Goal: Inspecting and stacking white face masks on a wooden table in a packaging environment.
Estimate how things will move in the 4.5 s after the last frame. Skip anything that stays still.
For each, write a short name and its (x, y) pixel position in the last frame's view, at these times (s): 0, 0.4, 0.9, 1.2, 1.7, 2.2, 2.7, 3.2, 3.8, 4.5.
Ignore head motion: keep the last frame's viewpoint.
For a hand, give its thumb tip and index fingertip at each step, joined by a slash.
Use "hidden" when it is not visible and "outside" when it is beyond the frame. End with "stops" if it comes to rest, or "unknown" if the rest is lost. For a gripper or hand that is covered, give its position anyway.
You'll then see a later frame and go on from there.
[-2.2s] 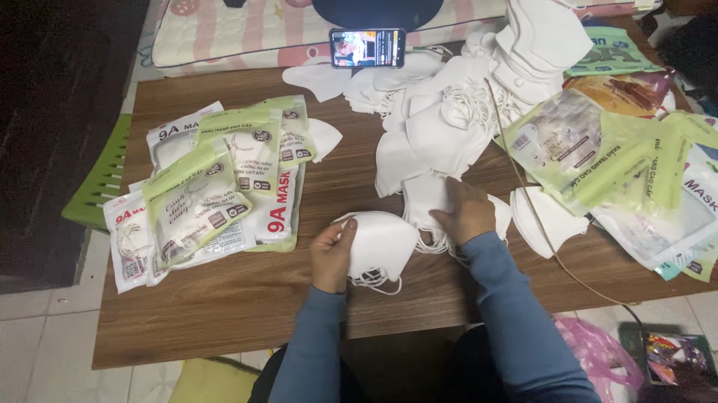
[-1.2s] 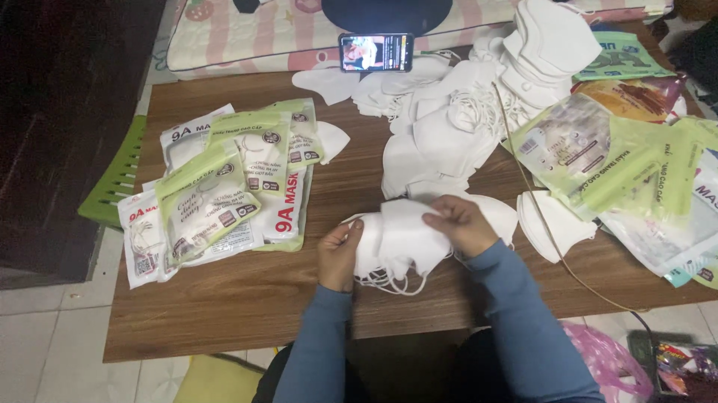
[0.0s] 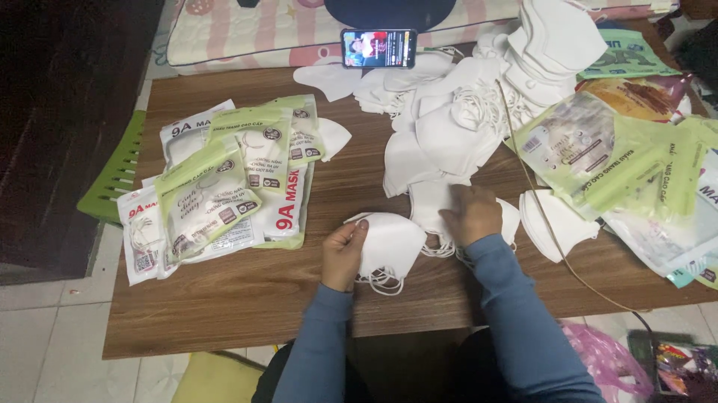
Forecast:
white face mask: (435, 206) (438, 205) (443, 199) (436, 208) (400, 245) hidden hidden hidden hidden hidden
white face mask: hidden hidden hidden hidden hidden hidden (436, 207) (439, 208) (401, 239) hidden
right hand: (444, 213)/(453, 189) (443, 209)/(452, 195) (451, 194)/(459, 188) (448, 197)/(448, 192) (402, 229)/(404, 230) (412, 215)/(419, 201) (447, 213)/(456, 186) (447, 202)/(451, 196) (408, 228)/(416, 224) (436, 204)/(448, 182)

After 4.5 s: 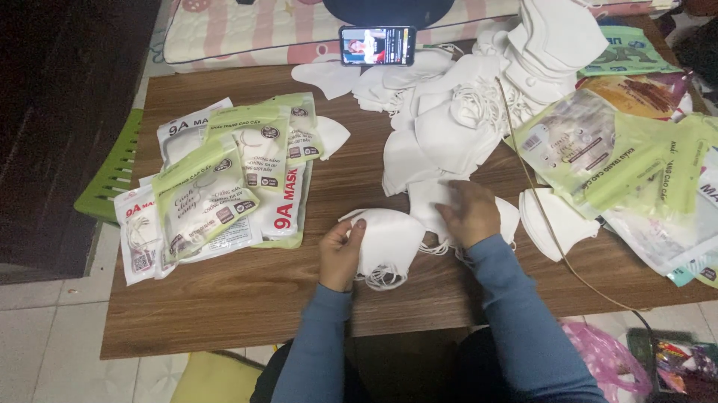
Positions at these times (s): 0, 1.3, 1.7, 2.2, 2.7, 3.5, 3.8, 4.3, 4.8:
stack of white face masks: (388, 240) (392, 243) (388, 233) (379, 233) (376, 230) (384, 235) (380, 235) (393, 247) (392, 242)
white face mask: (433, 206) (402, 242) hidden hidden hidden hidden hidden hidden hidden
white face mask: hidden hidden hidden (434, 216) (449, 205) (447, 209) (444, 205) (402, 249) hidden
left hand: (362, 222)/(364, 221) (370, 224)/(370, 220) (361, 220)/(359, 217) (357, 217)/(356, 209) (353, 215)/(354, 210) (357, 221)/(359, 217) (358, 221)/(361, 219) (371, 224)/(373, 221) (365, 222)/(366, 218)
right hand: (436, 203)/(448, 180) (411, 221)/(412, 216) (416, 209)/(419, 204) (440, 203)/(445, 192) (460, 189)/(467, 178) (457, 204)/(465, 198) (457, 189)/(464, 180) (409, 229)/(411, 222) (445, 206)/(460, 178)

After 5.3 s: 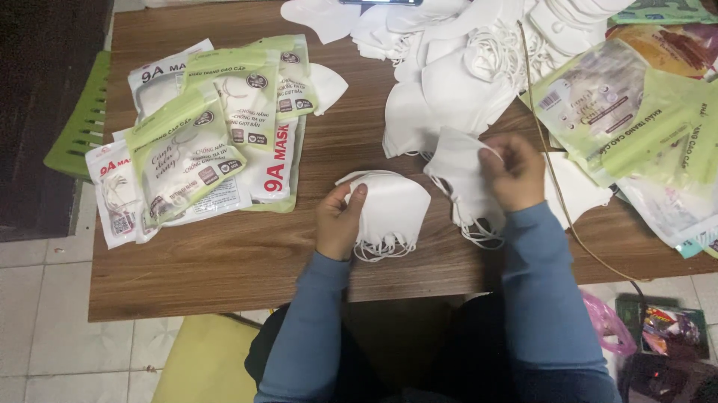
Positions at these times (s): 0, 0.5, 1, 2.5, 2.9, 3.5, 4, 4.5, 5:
stack of white face masks: (390, 208) (401, 219) (404, 220) (403, 210) (403, 211) (387, 201) (393, 206) (439, 190) (433, 189)
small stack of white face masks: hidden hidden hidden hidden hidden hidden (352, 187) (369, 195) (374, 199)
white face mask: (463, 171) (410, 219) hidden hidden hidden hidden hidden hidden hidden
white face mask: hidden (497, 189) (497, 189) (407, 208) hidden hidden hidden hidden hidden
left hand: (366, 188)/(367, 183) (371, 193)/(374, 184) (376, 194)/(374, 192) (374, 189)/(379, 183) (373, 189)/(381, 184) (346, 178)/(355, 174) (311, 172)/(319, 168) (328, 174)/(337, 174) (354, 184)/(359, 180)
right hand: (480, 149)/(485, 142) (417, 192)/(417, 185) (423, 188)/(428, 173) (421, 185)/(427, 181) (418, 186)/(424, 182) (418, 172)/(418, 171) (392, 218)/(401, 179) (451, 191)/(465, 157) (456, 170)/(457, 156)

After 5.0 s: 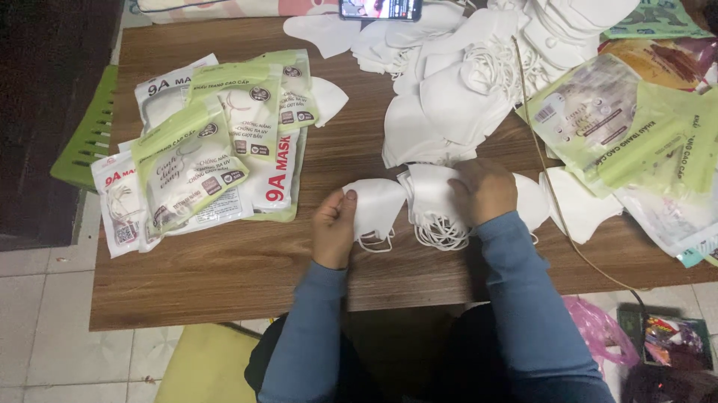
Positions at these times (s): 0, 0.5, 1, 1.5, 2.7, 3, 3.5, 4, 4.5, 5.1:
small stack of white face masks: (374, 207) (377, 207) (378, 208) (374, 212) (384, 215) (383, 215) (382, 218) (387, 224) (390, 227) (382, 215)
white face mask: (438, 191) (438, 191) (434, 189) (422, 209) hidden hidden hidden hidden hidden hidden
white face mask: hidden hidden hidden hidden hidden (433, 190) (438, 193) (405, 225) (395, 226) hidden
left hand: (354, 192)/(359, 189) (356, 193)/(360, 189) (355, 192)/(361, 188) (359, 195)/(365, 190) (355, 195)/(362, 186) (353, 194)/(356, 181) (359, 199)/(368, 188) (370, 198)/(375, 191) (373, 202)/(374, 197) (353, 194)/(356, 189)
right hand: (454, 179)/(455, 165) (452, 180)/(451, 163) (440, 186)/(441, 163) (419, 196)/(424, 178) (425, 187)/(432, 170) (437, 196)/(445, 158) (448, 178)/(451, 165) (409, 209)/(410, 201) (397, 212)/(399, 203) (433, 195)/(446, 163)

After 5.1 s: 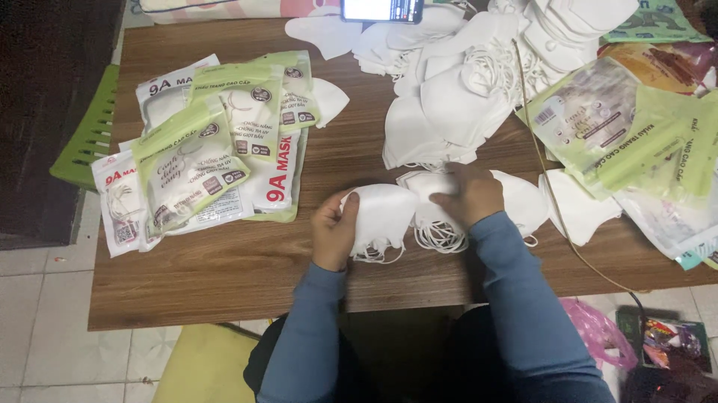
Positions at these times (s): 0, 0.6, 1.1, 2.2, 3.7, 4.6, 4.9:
white face mask: (434, 196) (434, 195) (415, 219) hidden hidden hidden hidden
white face mask: hidden hidden hidden (433, 197) (430, 191) (423, 225) (411, 233)
left hand: (354, 195)/(357, 190) (351, 194)/(356, 189) (359, 196)/(363, 189) (361, 199)/(367, 194) (366, 197)/(372, 194) (362, 198)/(367, 192) (375, 204)/(379, 199)
right hand: (434, 196)/(446, 165) (440, 185)/(445, 172) (414, 204)/(417, 192) (422, 189)/(431, 172) (428, 200)/(436, 183) (416, 197)/(416, 194) (405, 213)/(407, 210)

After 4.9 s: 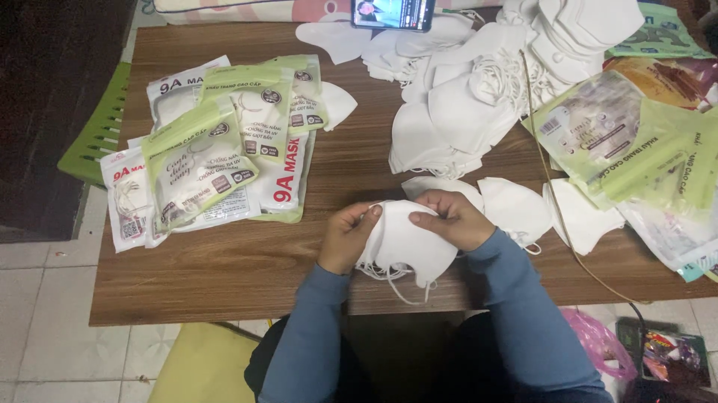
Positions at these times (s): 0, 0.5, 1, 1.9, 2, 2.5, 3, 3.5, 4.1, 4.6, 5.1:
small stack of white face masks: (387, 235) (396, 240) (374, 217) (381, 221) (381, 221) (382, 221) (380, 221) (376, 224) (393, 234) (386, 224) (383, 221)
white face mask: hidden hidden (434, 202) (434, 202) (434, 202) (434, 202) (435, 203) (419, 222) (401, 234) hidden hidden
left hand: (381, 209)/(384, 204) (385, 210)/(394, 210) (355, 198)/(360, 194) (360, 198)/(364, 192) (361, 198)/(365, 193) (360, 199)/(364, 193) (362, 199)/(365, 193) (366, 202)/(370, 198) (382, 210)/(385, 202) (362, 199)/(367, 193) (363, 199)/(368, 195)
right hand: (410, 219)/(412, 216) (403, 224)/(404, 221) (437, 194)/(448, 180) (437, 206)/(449, 186) (437, 205)/(449, 185) (437, 205)/(448, 186) (445, 189)/(446, 177) (428, 201)/(432, 188) (403, 215)/(407, 207) (435, 205)/(449, 178) (438, 203)/(448, 178)

